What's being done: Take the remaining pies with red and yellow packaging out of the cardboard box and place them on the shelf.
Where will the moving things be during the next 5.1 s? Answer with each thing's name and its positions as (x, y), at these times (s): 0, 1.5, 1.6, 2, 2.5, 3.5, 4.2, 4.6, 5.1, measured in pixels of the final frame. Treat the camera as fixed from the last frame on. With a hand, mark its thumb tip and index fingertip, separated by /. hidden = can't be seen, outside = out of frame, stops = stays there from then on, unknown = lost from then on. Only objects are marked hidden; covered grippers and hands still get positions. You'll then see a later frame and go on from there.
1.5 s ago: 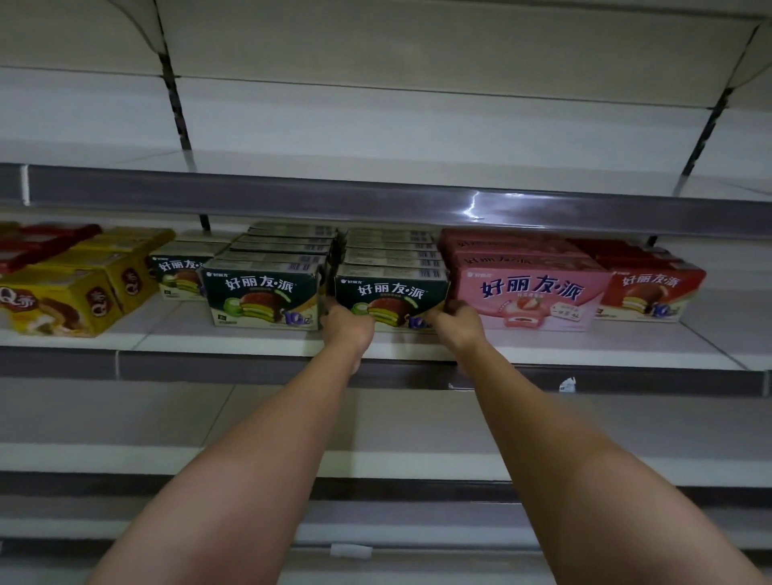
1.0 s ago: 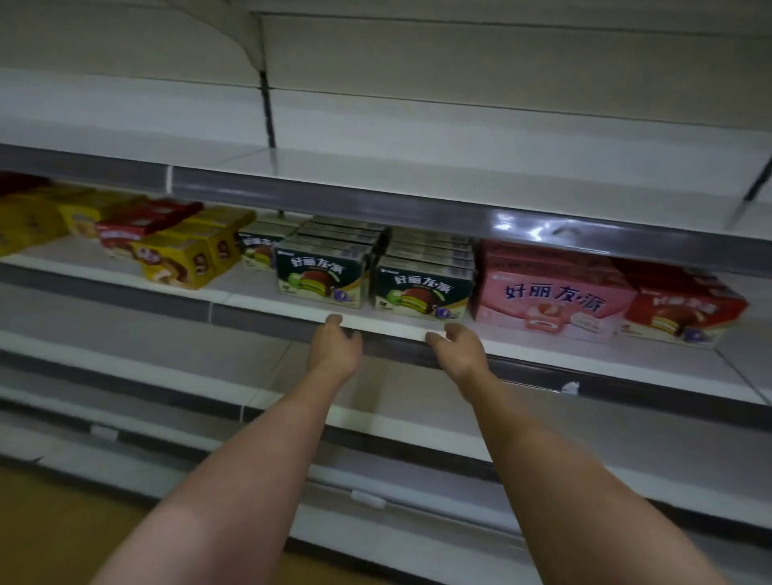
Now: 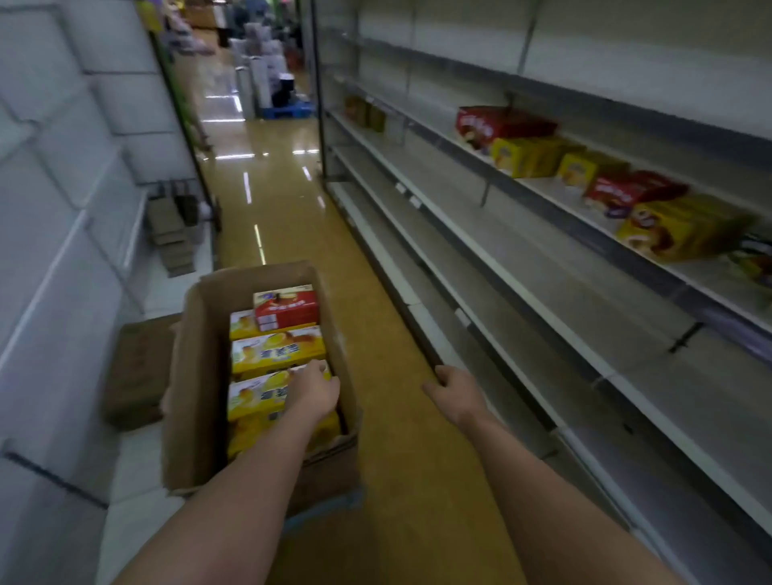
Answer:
pair of red chocolate pie boxes: (286, 308) (280, 284) (280, 285) (277, 289) (263, 284) (316, 251) (385, 272) (470, 340) outside
left hand: (333, 374)/(324, 367) (262, 304)/(252, 316) (264, 302)/(259, 319) (272, 308)/(271, 319) (254, 294)/(249, 294) (276, 225)/(281, 238) (367, 274)/(353, 266) (462, 287)/(460, 312) (734, 385)/(722, 407)
right hand: (420, 378)/(437, 364) (291, 303)/(311, 290) (292, 303)/(312, 289) (292, 300)/(315, 297) (276, 294)/(302, 285) (339, 237)/(331, 252) (408, 279)/(405, 289) (498, 351)/(507, 353) outside

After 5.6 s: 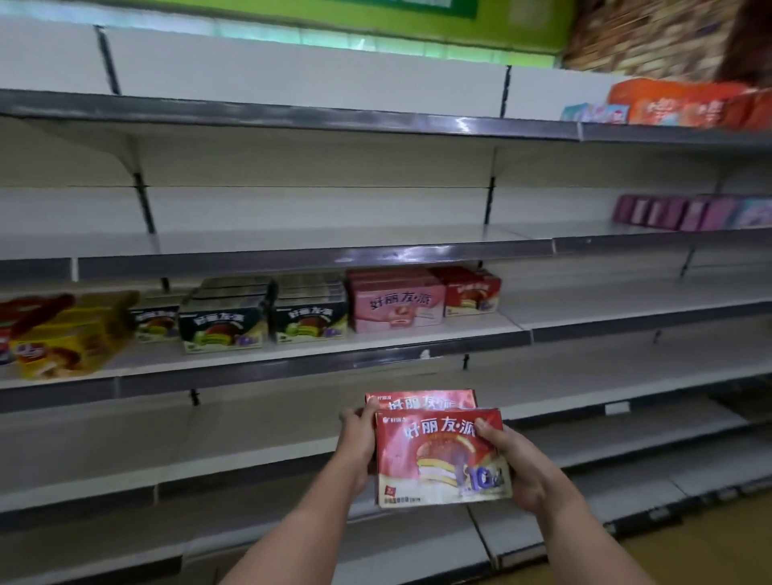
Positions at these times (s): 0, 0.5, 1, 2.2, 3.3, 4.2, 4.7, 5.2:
pair of red chocolate pie boxes: (439, 455) (487, 350) (504, 318) (478, 307) (467, 309) (467, 309) hidden hidden
left hand: (376, 403)/(370, 415) (453, 314)/(459, 334) (494, 315)/(466, 310) (462, 320)/(447, 308) (449, 321)/(433, 320) outside outside unknown
right hand: (467, 432)/(459, 437) (509, 335)/(508, 344) (520, 320)/(521, 311) (495, 314)/(498, 303) (506, 315)/(502, 312) (426, 503)/(405, 489) outside outside

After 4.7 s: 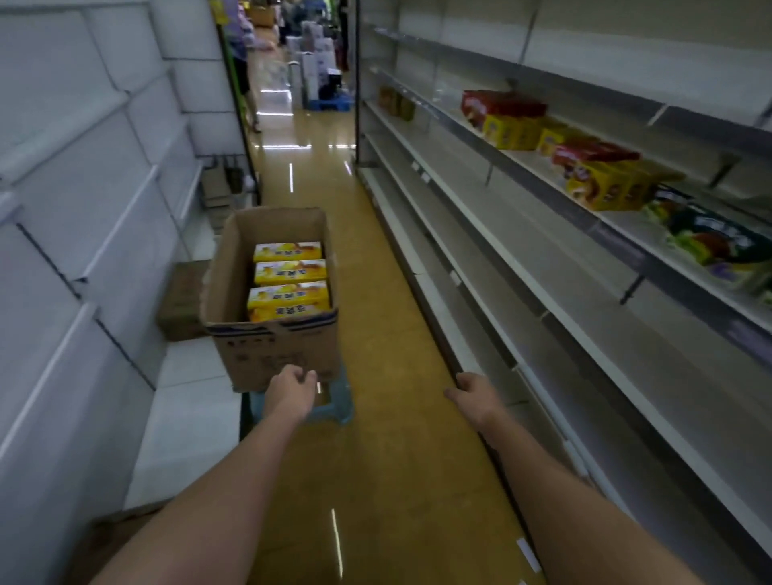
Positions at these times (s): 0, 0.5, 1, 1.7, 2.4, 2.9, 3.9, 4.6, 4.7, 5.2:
pair of yellow egg-yolk pie boxes: (288, 297) (288, 297) (288, 297) (288, 295) (281, 272) (298, 227) (421, 178) (421, 147) (418, 141) (410, 115)
left hand: (308, 367)/(299, 371) (246, 317)/(241, 327) (242, 286)/(233, 292) (256, 294)/(250, 307) (254, 255)/(247, 258) (284, 194)/(277, 206) (398, 161)/(394, 180) (399, 132)/(395, 140) (396, 127)/(392, 133) (391, 101)/(387, 109)
right hand: (442, 385)/(457, 375) (338, 314)/(353, 308) (303, 281)/(314, 280) (302, 288)/(317, 283) (298, 267)/(321, 273) (301, 207)/(299, 225) (454, 162)/(451, 172) (446, 130)/(450, 147) (441, 126)/(445, 143) (431, 103)/(434, 116)

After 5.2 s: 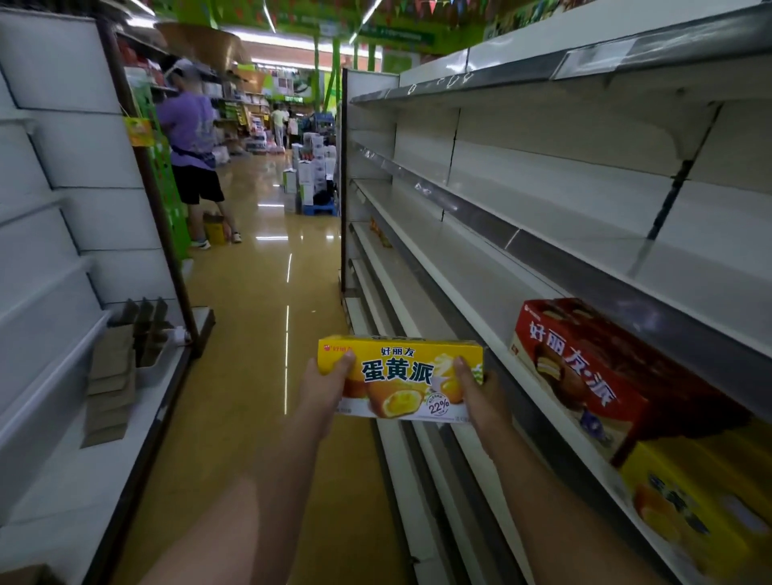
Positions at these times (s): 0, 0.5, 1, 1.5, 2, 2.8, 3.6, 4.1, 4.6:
pair of yellow egg-yolk pie boxes: (399, 379) (422, 297) (445, 275) (478, 273) (500, 282) (535, 284) (531, 289) stops
left hand: (348, 351)/(340, 357) (391, 277)/(385, 284) (428, 266)/(422, 256) (456, 266)/(462, 259) (484, 270)/(486, 269) (507, 289)/(514, 278) (496, 283)/(505, 280) (455, 287)/(467, 288) (324, 421)/(335, 435)
right hand: (452, 358)/(459, 375) (467, 291)/(478, 310) (468, 283)/(492, 298) (497, 291)/(518, 307) (519, 296)/(546, 317) (544, 292)/(570, 304) (528, 303)/(533, 311) (447, 325)/(467, 343) (220, 466)/(209, 513)

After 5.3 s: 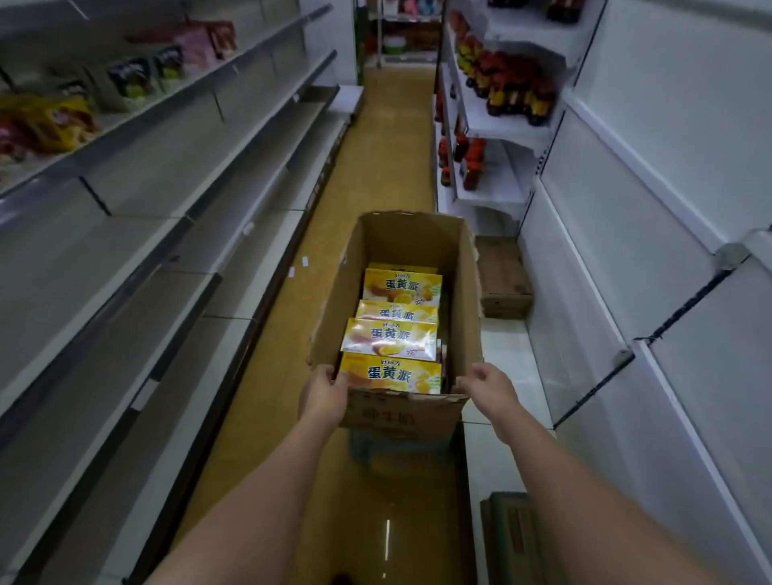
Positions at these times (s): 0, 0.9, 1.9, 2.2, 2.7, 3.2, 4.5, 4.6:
pair of yellow egg-yolk pie boxes: (390, 375) (390, 377) (392, 330) (359, 290) (219, 305) outside outside outside
left hand: (340, 369)/(333, 367) (357, 352)/(338, 364) (357, 310)/(320, 319) (323, 263)/(298, 295) (148, 305)/(137, 329) outside unknown
right hand: (460, 377)/(474, 364) (424, 357)/(435, 364) (417, 314)/(434, 316) (387, 265)/(404, 262) (250, 283)/(261, 257) outside outside outside

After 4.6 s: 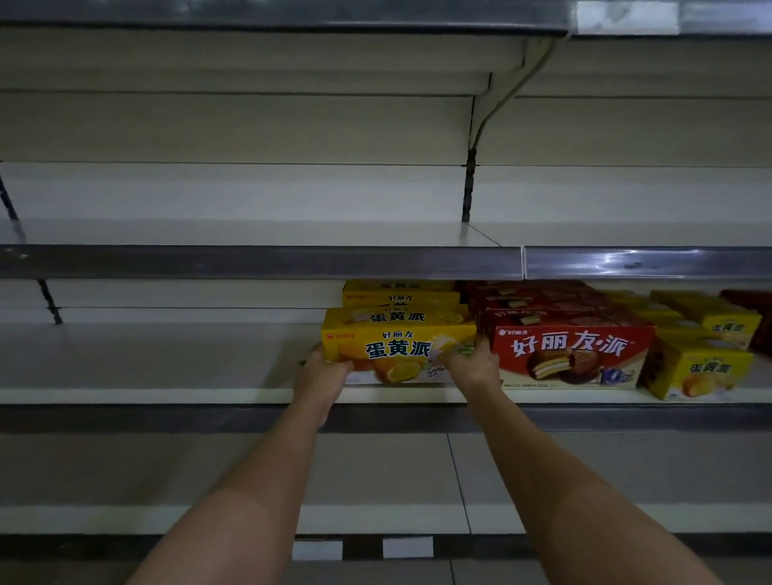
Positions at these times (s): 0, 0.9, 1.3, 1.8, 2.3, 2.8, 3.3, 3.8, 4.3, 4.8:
pair of yellow egg-yolk pie boxes: (398, 347) (402, 325) (401, 324) (399, 328) (399, 328) hidden hidden hidden hidden hidden
left hand: (353, 365)/(344, 348) (362, 339)/(344, 330) (352, 346)/(330, 333) (386, 380)/(378, 371) outside outside unknown
right hand: (433, 351)/(467, 336) (423, 325)/(443, 327) (430, 344)/(442, 341) (478, 393)/(505, 385) outside unknown

